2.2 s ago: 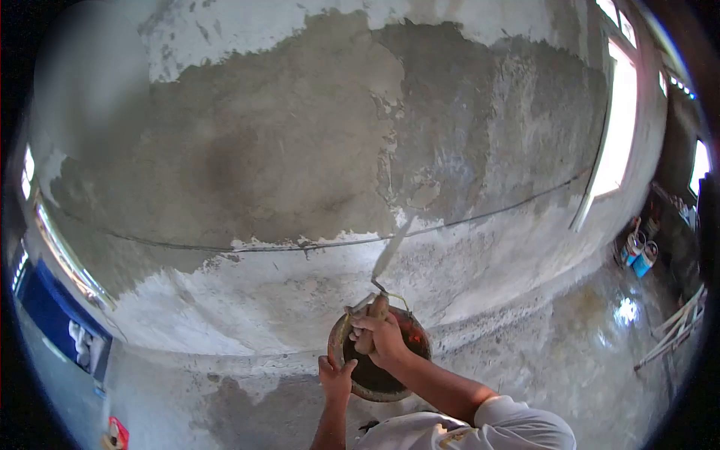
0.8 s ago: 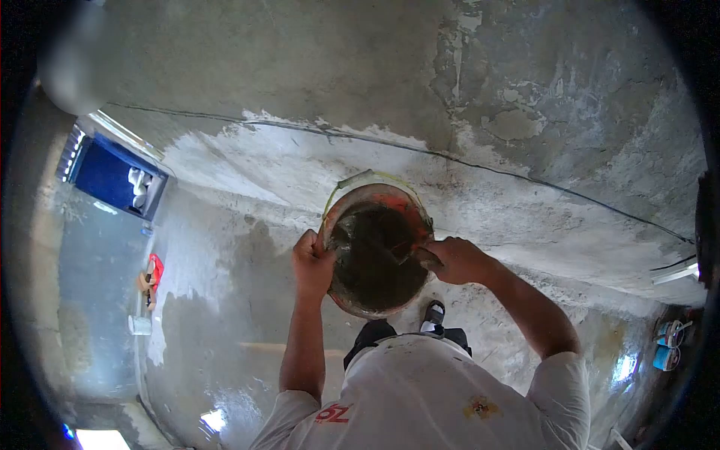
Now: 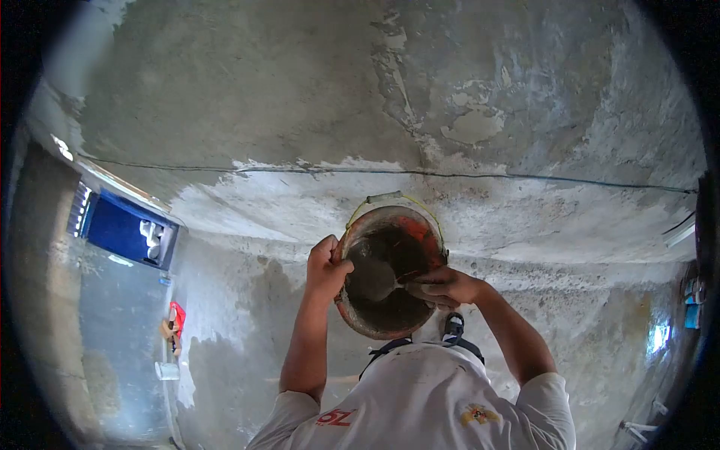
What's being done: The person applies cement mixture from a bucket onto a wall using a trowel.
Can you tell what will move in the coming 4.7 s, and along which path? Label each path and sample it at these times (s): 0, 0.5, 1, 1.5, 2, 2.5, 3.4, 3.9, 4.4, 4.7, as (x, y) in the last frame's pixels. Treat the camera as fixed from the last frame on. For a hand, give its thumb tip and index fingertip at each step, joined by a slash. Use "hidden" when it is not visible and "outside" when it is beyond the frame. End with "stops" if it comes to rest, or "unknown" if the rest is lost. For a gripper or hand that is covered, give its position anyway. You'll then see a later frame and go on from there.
orange cement bucket: (388, 270) (389, 260) (401, 263) (387, 271) (395, 259) (395, 272) (380, 275) (375, 278) (381, 281) (380, 283)
trowel with wooden handle: (380, 281) (460, 249) (466, 181) (456, 197) (437, 197) (465, 154) (480, 162) (487, 162) (468, 158) (467, 149)
left hand: (347, 265)/(332, 261) (350, 258)/(331, 259) (365, 270)/(347, 272) (356, 282)/(341, 285) (361, 270)/(344, 274) (364, 282)/(349, 285) (350, 290)/(339, 292) (347, 293)/(335, 296) (353, 296)/(341, 298) (353, 297)/(340, 298)
right hand: (424, 293)/(415, 294) (494, 287)/(472, 287) (482, 238)/(472, 223) (478, 242)/(454, 245) (480, 232)/(480, 212) (497, 192)/(500, 175) (518, 195)/(516, 178) (525, 195)/(519, 176) (508, 187)/(500, 167) (511, 182)/(504, 163)

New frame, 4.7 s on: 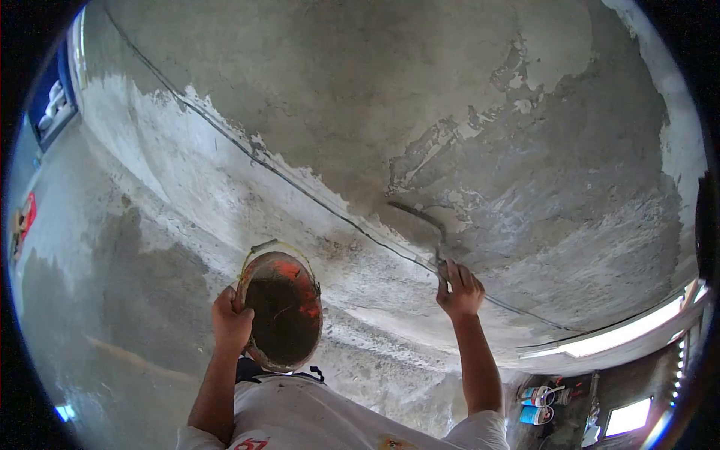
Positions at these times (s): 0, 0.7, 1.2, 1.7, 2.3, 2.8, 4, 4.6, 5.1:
orange cement bucket: (280, 310) (278, 305) (275, 293) (276, 285) (264, 285) (289, 284) (279, 297) (275, 299) (292, 301)
trowel with wooden handle: (423, 231) (420, 233) (361, 281) (281, 293) (251, 295) (376, 290) (408, 225) (417, 223) (455, 252)
left hand: (245, 313)/(232, 310) (241, 307)/(230, 306) (235, 298)/(231, 290) (235, 284)/(223, 280) (222, 273)/(210, 265) (249, 275)/(234, 268) (241, 298)/(227, 296) (237, 299)/(226, 297) (252, 300)/(240, 297)
right hand: (444, 274)/(448, 259) (436, 276)/(443, 263) (384, 324)/(393, 310) (291, 325)/(291, 321) (295, 325)/(278, 322) (391, 344)/(378, 334) (433, 273)/(434, 255) (447, 273)/(442, 254) (477, 301)/(476, 291)

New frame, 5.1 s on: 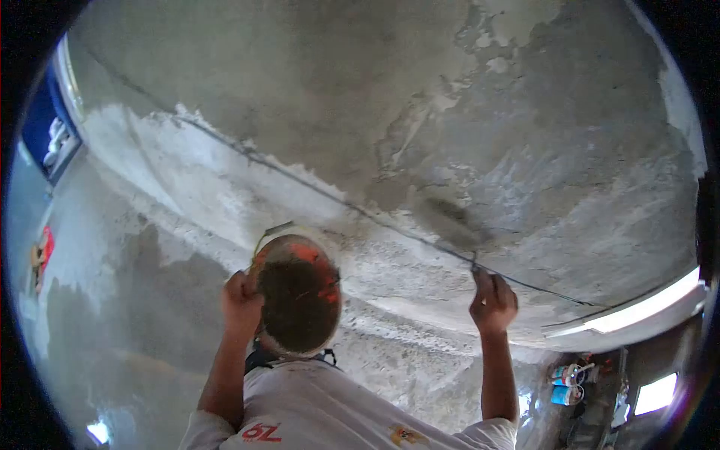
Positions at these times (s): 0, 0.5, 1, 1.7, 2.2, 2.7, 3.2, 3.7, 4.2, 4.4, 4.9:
orange cement bucket: (296, 295) (299, 304) (257, 318) (232, 318) (246, 309) (300, 290) (301, 289) (283, 297) (274, 301) (271, 304) (252, 305)
trowel with wooden handle: (456, 232) (309, 316) (250, 333) (241, 337) (246, 340) (374, 304) (427, 237) (447, 240) (442, 237) (437, 210) (463, 245)
left hand: (257, 297)/(245, 295) (260, 311)/(241, 307) (218, 308)/(205, 301) (205, 305)/(195, 302) (209, 302)/(195, 299) (256, 287)/(236, 283) (261, 292)/(246, 291) (243, 303)/(228, 303) (236, 309)/(219, 309) (234, 311)/(218, 310) (213, 310)/(197, 308)
right hand: (484, 281)/(481, 270) (341, 337)/(343, 343) (280, 348)/(286, 337) (269, 351)/(275, 364) (292, 364)/(276, 373) (405, 347)/(381, 349) (458, 277)/(460, 268) (478, 281)/(479, 269) (478, 275)/(472, 259) (472, 258)/(466, 240) (487, 298)/(493, 290)

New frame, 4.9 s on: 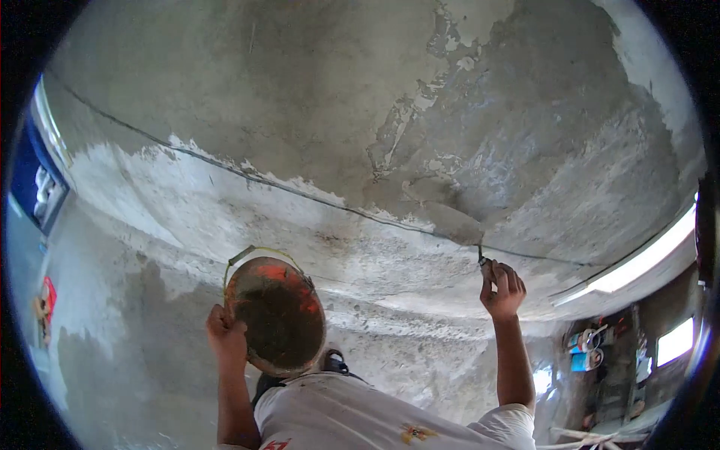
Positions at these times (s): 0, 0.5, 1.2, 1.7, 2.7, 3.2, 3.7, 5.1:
orange cement bucket: (276, 315) (252, 322) (257, 333) (255, 332) (308, 319) (296, 320) (294, 324) (327, 314)
trowel with wooden handle: (460, 227) (275, 343) (254, 361) (289, 337) (425, 215) (417, 213) (431, 218) (340, 344)
left hand: (238, 327)/(223, 327) (214, 321)/(202, 321) (227, 333)/(212, 332) (212, 327)/(195, 326) (271, 340)/(256, 342) (262, 342)/(247, 345) (257, 345)/(242, 346) (291, 328)/(282, 334)
right hand: (491, 271)/(494, 262) (307, 358)/(313, 353) (273, 380)/(272, 375) (325, 385)/(302, 387) (443, 253)/(451, 240) (435, 253)/(440, 239) (451, 257)/(458, 245) (378, 348)/(373, 350)

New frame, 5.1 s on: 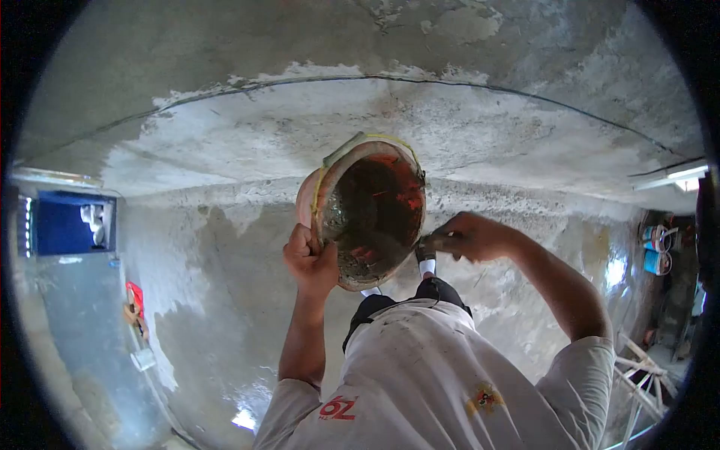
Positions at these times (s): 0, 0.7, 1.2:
orange cement bucket: (364, 214) (378, 210) (377, 203)
trowel with wooden handle: (389, 246) (367, 230) (465, 164)
left hand: (325, 241)/(313, 252) (347, 237)/(332, 249) (335, 230)/(317, 241)
right hand: (436, 247)/(433, 249) (415, 238)/(405, 259) (512, 206)/(482, 221)

